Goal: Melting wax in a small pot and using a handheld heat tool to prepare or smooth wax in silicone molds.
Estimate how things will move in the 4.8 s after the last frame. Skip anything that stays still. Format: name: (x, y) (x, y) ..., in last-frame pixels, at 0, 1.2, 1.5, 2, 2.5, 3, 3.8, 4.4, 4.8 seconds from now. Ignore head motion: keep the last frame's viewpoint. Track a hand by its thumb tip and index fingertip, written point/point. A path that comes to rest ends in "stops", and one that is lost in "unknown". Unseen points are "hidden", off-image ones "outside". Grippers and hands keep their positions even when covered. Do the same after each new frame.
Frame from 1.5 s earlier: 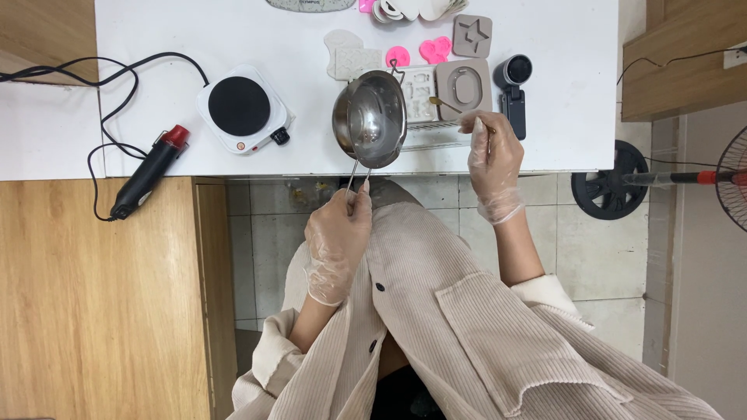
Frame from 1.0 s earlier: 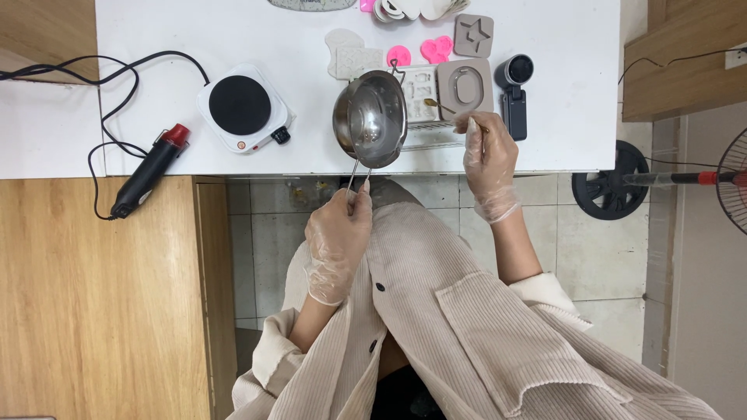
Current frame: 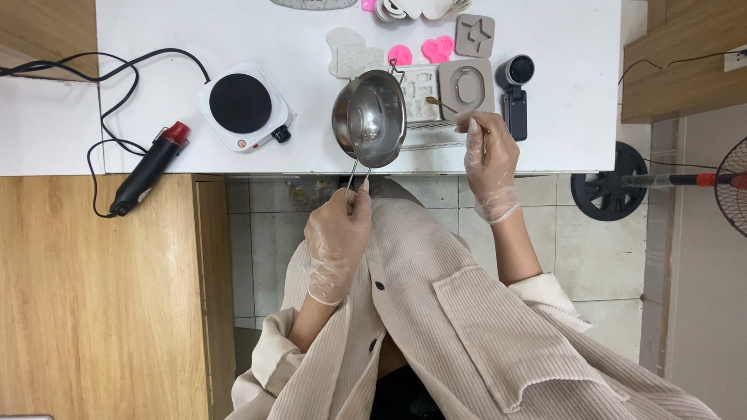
steel melting pot: (369, 119) (371, 119) (371, 116) (346, 108) (334, 110) (335, 110) (337, 116) stops
small gold spoon: (453, 110) (469, 110) (477, 108) (480, 114) (482, 120) (473, 123) (467, 125) stops
left hand: (365, 190)/(356, 211) (365, 190)/(357, 213) (364, 192)/(358, 210) (349, 190)/(343, 208) (342, 187)/(334, 212) (344, 184)/(339, 206) (343, 188)/(339, 209) stops
right hand: (471, 121)/(466, 122) (498, 118)/(487, 115) (510, 113)/(494, 113) (519, 117)/(500, 117) (518, 124)/(500, 124) (509, 128)/(493, 130) (498, 131)/(484, 135) stops

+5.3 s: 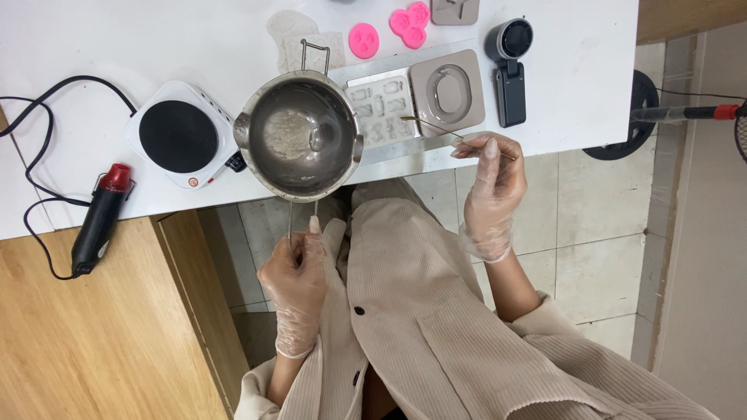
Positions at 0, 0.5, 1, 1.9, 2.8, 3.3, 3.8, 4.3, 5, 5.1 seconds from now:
steel melting pot: (300, 135) (298, 138) (301, 138) (305, 134) (304, 131) (297, 147) (294, 165) (223, 153) (137, 87) (142, 83)
small gold spoon: (455, 134) (460, 133) (457, 132) (458, 131) (459, 131) (456, 131) (391, 133) (294, 121) (171, 90) (171, 90)
left hand: (316, 228)/(315, 244) (315, 228)/(315, 246) (316, 228)/(315, 247) (316, 229)/(315, 243) (314, 227)/(315, 237) (311, 228)/(311, 244) (311, 244)/(314, 250) (268, 213)/(286, 234) (207, 142)/(226, 150) (204, 139)/(224, 143)
right hand: (490, 146)/(476, 144) (493, 146)/(481, 141) (489, 147)/(474, 141) (487, 146)/(475, 141) (488, 144)/(476, 141) (506, 148)/(481, 144) (424, 165)/(403, 157) (312, 176)/(302, 161) (342, 189)/(331, 167) (351, 186)/(339, 166)

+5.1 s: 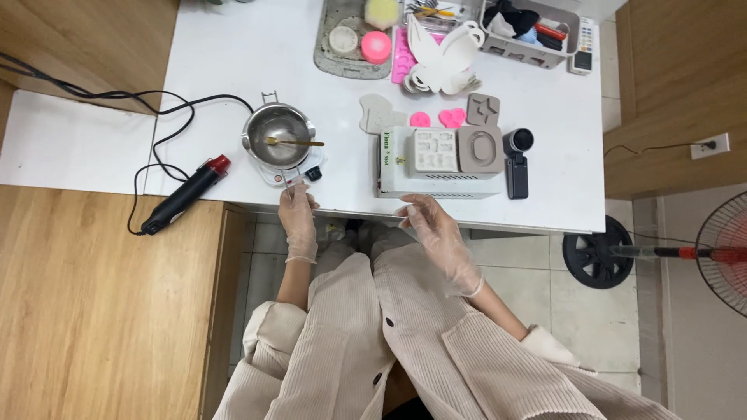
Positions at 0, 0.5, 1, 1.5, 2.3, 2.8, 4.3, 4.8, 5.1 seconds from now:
dark handheld blower: (517, 160) (517, 160) (517, 160) (514, 154) (585, 153) (624, 132) (559, 172) (534, 176) (530, 176)
flat white box with green label: (437, 167) (437, 167) (437, 167) (437, 167) (437, 167) (437, 167) (437, 167) (452, 171) (448, 169)
left hand: (299, 180)/(308, 188) (256, 197)/(246, 201) (470, 281)/(430, 239) (497, 266)/(450, 243) (475, 252)/(450, 243) (477, 211)/(455, 189) (420, 205)/(418, 205) (388, 177)/(378, 183) (389, 181)/(378, 183)
right hand: (412, 210)/(403, 200) (444, 205)/(436, 196) (492, 193)/(485, 185) (502, 175)/(526, 171) (565, 161)/(557, 165) (589, 157)/(617, 133) (535, 184)/(534, 184) (525, 179)/(512, 185) (521, 180)/(508, 185)

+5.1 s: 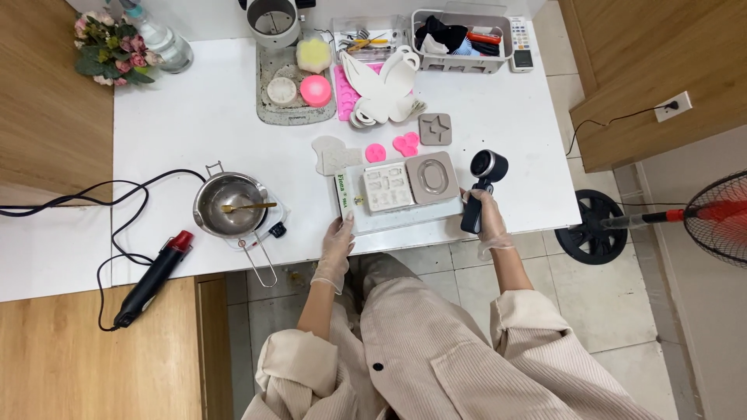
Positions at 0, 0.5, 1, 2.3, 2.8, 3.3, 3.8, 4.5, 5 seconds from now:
dark handheld blower: (482, 186) (465, 196) (494, 170) (449, 175) (459, 164) (459, 162) (456, 167) stops
flat white box with green label: (396, 197) (379, 206) (374, 201) stops
white multi-cavity silicone mold: (388, 187) (363, 196) (361, 190) stops
gray oval silicone mold: (432, 176) (410, 189) (403, 188) stops
left hand: (351, 216)/(345, 218) (328, 222)/(322, 226) (350, 238)/(317, 217) (373, 242)/(340, 182) (368, 236)/(336, 177) stops
right hand: (476, 190)/(466, 197) (459, 202)/(450, 209) (473, 181)/(469, 181) (437, 200)/(455, 188) (446, 186)/(464, 178) (445, 184)/(462, 174) (443, 190)/(472, 172) stops

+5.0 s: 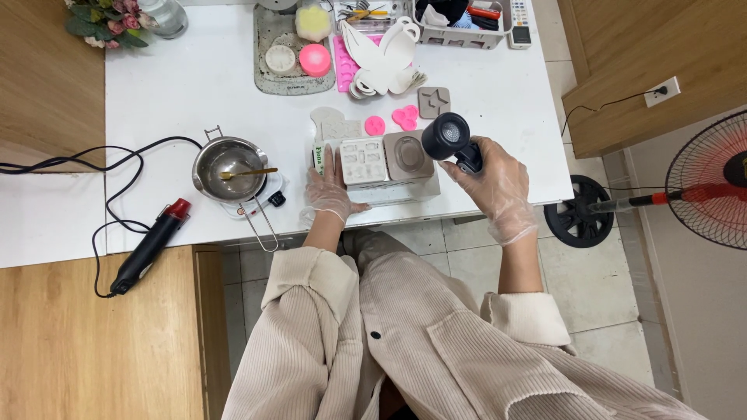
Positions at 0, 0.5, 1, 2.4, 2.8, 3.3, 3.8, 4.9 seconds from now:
dark handheld blower: (453, 142) (452, 143) (452, 145) (451, 148) (450, 148) (444, 133) (436, 144) (454, 130)
right hand: (443, 166)/(469, 149) (442, 167)/(469, 151) (443, 170)/(471, 151) (441, 172)/(468, 156) (442, 171)/(468, 154) (434, 156)/(461, 141) (427, 170)/(451, 152) (445, 156)/(468, 143)

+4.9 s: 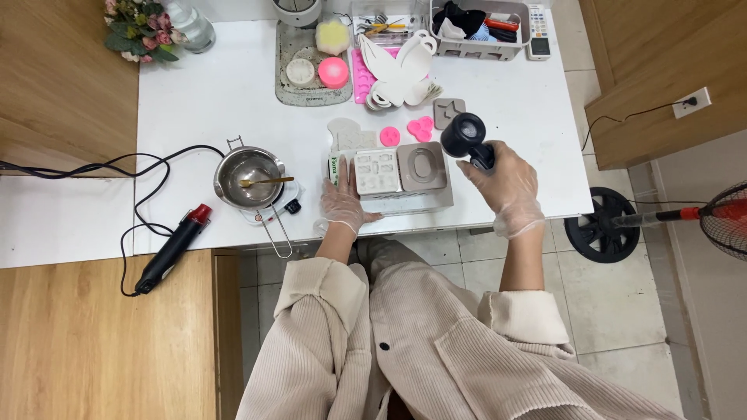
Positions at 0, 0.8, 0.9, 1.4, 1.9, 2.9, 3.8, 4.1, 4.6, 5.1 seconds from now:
dark handheld blower: (469, 141) (441, 165) (443, 175) (439, 180) (439, 178) (443, 188) (447, 165) (459, 167) (457, 177) (455, 177)
left hand: (380, 219)/(354, 162) (379, 221)/(351, 165) (378, 223)/(352, 166) (351, 212)/(349, 167) (344, 212)/(349, 169) (343, 206)/(347, 167) (338, 210)/(342, 170) (333, 216)/(343, 170) (343, 209)/(346, 168) (338, 212)/(344, 166)
right hand: (460, 167)/(483, 154) (453, 195)/(457, 168) (461, 207)/(463, 184) (458, 209)/(458, 187) (460, 206)/(457, 180) (454, 218)/(459, 195) (449, 196)/(455, 176) (459, 198)/(470, 178) (462, 211)/(471, 184) (463, 209)/(470, 185)

